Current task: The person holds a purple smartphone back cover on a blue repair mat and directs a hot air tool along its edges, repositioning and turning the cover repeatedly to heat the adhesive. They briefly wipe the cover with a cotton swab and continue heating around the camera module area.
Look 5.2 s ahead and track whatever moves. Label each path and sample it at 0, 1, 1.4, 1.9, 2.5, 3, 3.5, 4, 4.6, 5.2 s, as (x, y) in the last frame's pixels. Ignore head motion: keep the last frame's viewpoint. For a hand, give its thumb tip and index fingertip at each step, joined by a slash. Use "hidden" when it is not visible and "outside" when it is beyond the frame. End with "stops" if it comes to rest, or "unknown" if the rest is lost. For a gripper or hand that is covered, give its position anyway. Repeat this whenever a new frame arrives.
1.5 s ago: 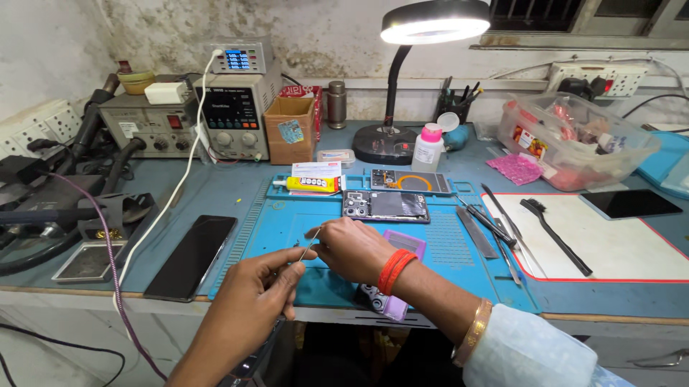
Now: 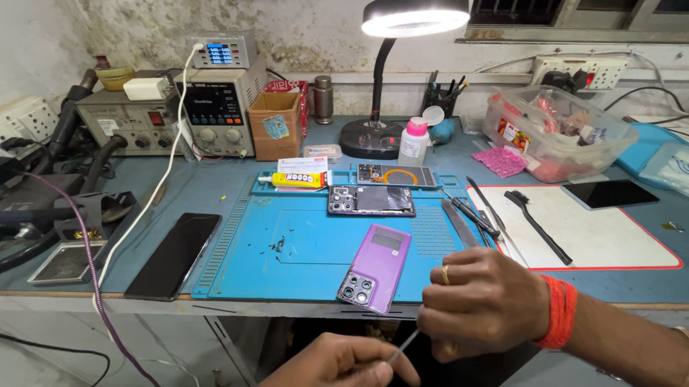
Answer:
purple phone back cover: (375, 269) (375, 269) (375, 269) (387, 264) (385, 254) stops
black handheld tool with thin metal rod: (394, 360) (438, 277) (488, 303) (522, 346) (508, 345) (510, 346) (509, 347) (508, 349) (507, 351) (502, 361)
left hand: (388, 373)/(397, 356) (395, 192)/(401, 186) (381, 233)/(360, 206) (398, 250)/(371, 199) (390, 240)/(374, 197) stops
right hand: (428, 332)/(447, 317) (433, 257)/(417, 269) (460, 277)/(452, 289) (486, 319)/(484, 319) (487, 358)/(492, 323) (490, 359)/(495, 324) (491, 360)/(497, 327) (488, 362)/(493, 324) (488, 367)/(490, 323) (480, 374)/(482, 341)

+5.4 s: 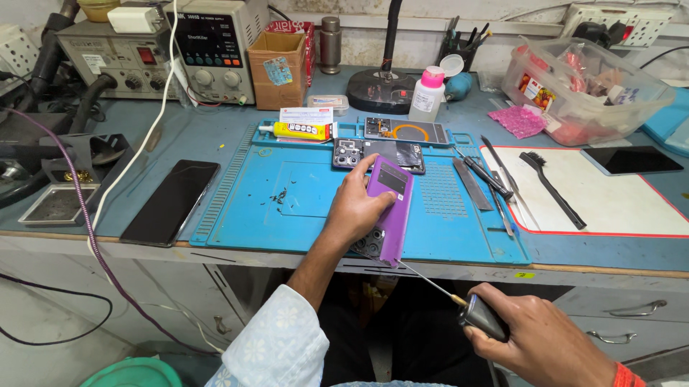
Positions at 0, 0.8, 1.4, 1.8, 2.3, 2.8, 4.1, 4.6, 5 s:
purple phone back cover: (388, 212) (381, 209) (371, 205) (372, 202) (372, 201) (371, 202) (368, 203) stops
black handheld tool with thin metal rod: (491, 324) (492, 328) (490, 321) (485, 322) (486, 320) (481, 323) (470, 327) (471, 331) (463, 332)
left hand: (391, 197)/(375, 155) (381, 189)/(363, 148) (366, 184)/(341, 145) (369, 181)/(343, 142) (368, 181)/(342, 143) (368, 181)/(342, 145) (362, 182)/(334, 150) (359, 187)/(328, 153) (357, 188)/(326, 154)
right hand: (471, 333)/(476, 303) (470, 338)/(478, 311) (466, 331)/(476, 306) (460, 326)/(476, 305) (462, 323)/(478, 306) (457, 324)/(472, 306) (449, 329)/(463, 310) (450, 335)/(463, 313) (442, 336)/(455, 312)

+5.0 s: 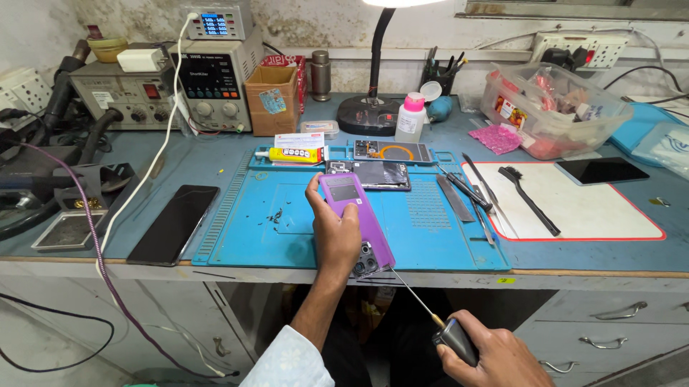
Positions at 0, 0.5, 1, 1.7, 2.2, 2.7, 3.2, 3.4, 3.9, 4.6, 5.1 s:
purple phone back cover: (357, 224) (356, 222) (352, 220) (356, 207) (348, 209) (348, 210) (348, 205) (346, 205) (340, 209) stops
black handheld tool with thin metal rod: (460, 344) (451, 345) (446, 342) (433, 343) (427, 345) (426, 342) (437, 337) (433, 337) (427, 338) stops
left hand: (350, 206)/(320, 175) (347, 204)/(319, 175) (344, 200)/(327, 180) (352, 197)/(355, 180) (338, 194)/(358, 188) (318, 195)/(358, 187) (319, 196)/(361, 187) (316, 197)/(360, 185) (304, 201)/(346, 184) (305, 202)/(343, 185) (305, 203)/(341, 186)
right hand: (439, 349)/(450, 324) (431, 345)/(441, 326) (429, 341)/(433, 324) (421, 342)/(423, 326) (416, 340)/(415, 327) (414, 340)/(414, 328) (419, 333)/(423, 322) (415, 338)/(421, 323) (413, 337)/(414, 324) (413, 338)/(412, 325) (408, 338)/(408, 324)

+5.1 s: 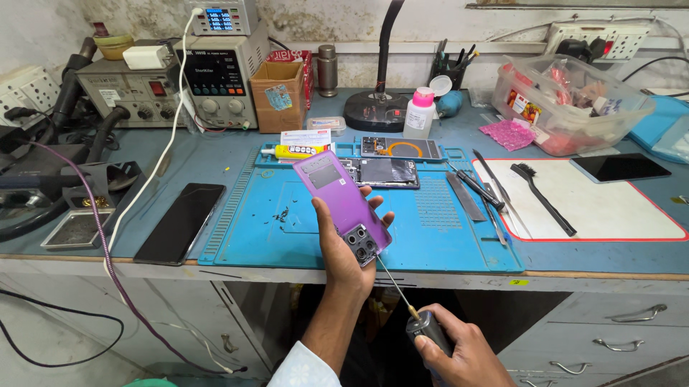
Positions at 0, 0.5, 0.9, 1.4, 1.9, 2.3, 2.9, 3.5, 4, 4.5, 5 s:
purple phone back cover: (343, 207) (343, 206) (346, 207) (346, 208) (345, 208) (345, 208) (345, 209) (364, 217) (369, 235) stops
black handheld tool with thin metal rod: (432, 339) (432, 340) (448, 329) (451, 328) (446, 328) (445, 328) (441, 330) (499, 322) (508, 316) (517, 290) (525, 282)
left hand: (311, 201)/(348, 183) (311, 202)/(348, 182) (309, 200)/(354, 183) (308, 200)/(357, 184) (306, 202)/(351, 182) (305, 202)/(351, 183) (306, 201)/(352, 184) (367, 201)/(336, 192) (386, 234)/(328, 186) (404, 276)/(390, 272) (399, 288)/(383, 286)
right hand: (416, 337)/(416, 323) (419, 341)/(418, 324) (432, 329)/(437, 315) (431, 325)/(438, 312) (430, 328)/(435, 314) (427, 328)/(434, 314) (425, 331)/(430, 313) (468, 294)/(474, 296) (468, 315)/(477, 295) (487, 329)/(487, 278) (523, 325)/(503, 268)

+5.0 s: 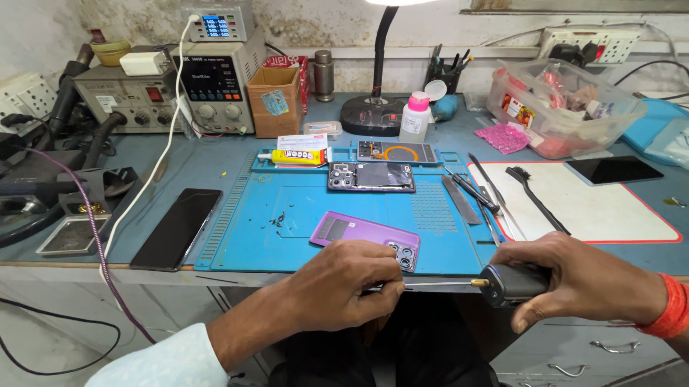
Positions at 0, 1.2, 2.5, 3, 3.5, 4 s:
black handheld tool with thin metal rod: (521, 285) (533, 278) (529, 294) (528, 296) stops
left hand: (396, 292)/(380, 290) (394, 279)/(404, 218) (387, 300)/(428, 225) stops
right hand: (520, 328)/(500, 271) (510, 293)/(513, 257) (508, 310)/(510, 277) (508, 314)/(512, 279) (508, 314)/(512, 276) (508, 320)/(510, 280)

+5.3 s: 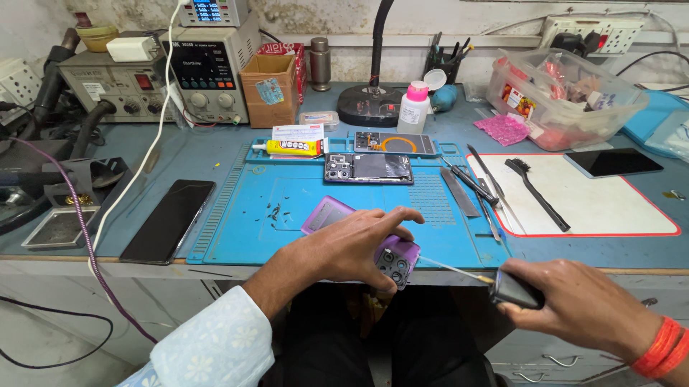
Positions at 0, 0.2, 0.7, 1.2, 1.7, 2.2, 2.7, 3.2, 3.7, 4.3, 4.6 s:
black handheld tool with thin metal rod: (525, 293) (526, 287) (525, 286) (527, 291) (527, 288) (526, 289) (526, 288) (509, 292) (513, 299) (513, 290) (512, 292)
left hand: (387, 293)/(419, 220) (387, 293)/(420, 220) (386, 294)/(420, 221) (387, 293)/(419, 221) (386, 295)/(418, 221) (386, 294)/(418, 221) (416, 261)/(426, 241) (395, 251)/(394, 247) (340, 201)/(339, 200) (274, 211)/(273, 206) (303, 210)/(300, 206)
right hand: (503, 312)/(504, 271) (506, 304)/(509, 267) (503, 305)/(508, 268) (506, 309)/(509, 269) (504, 305)/(510, 268) (504, 307)/(508, 268) (500, 305)/(504, 265) (486, 308)/(487, 273) (492, 312)/(502, 277) (489, 304)/(501, 273) (488, 306)/(499, 272)

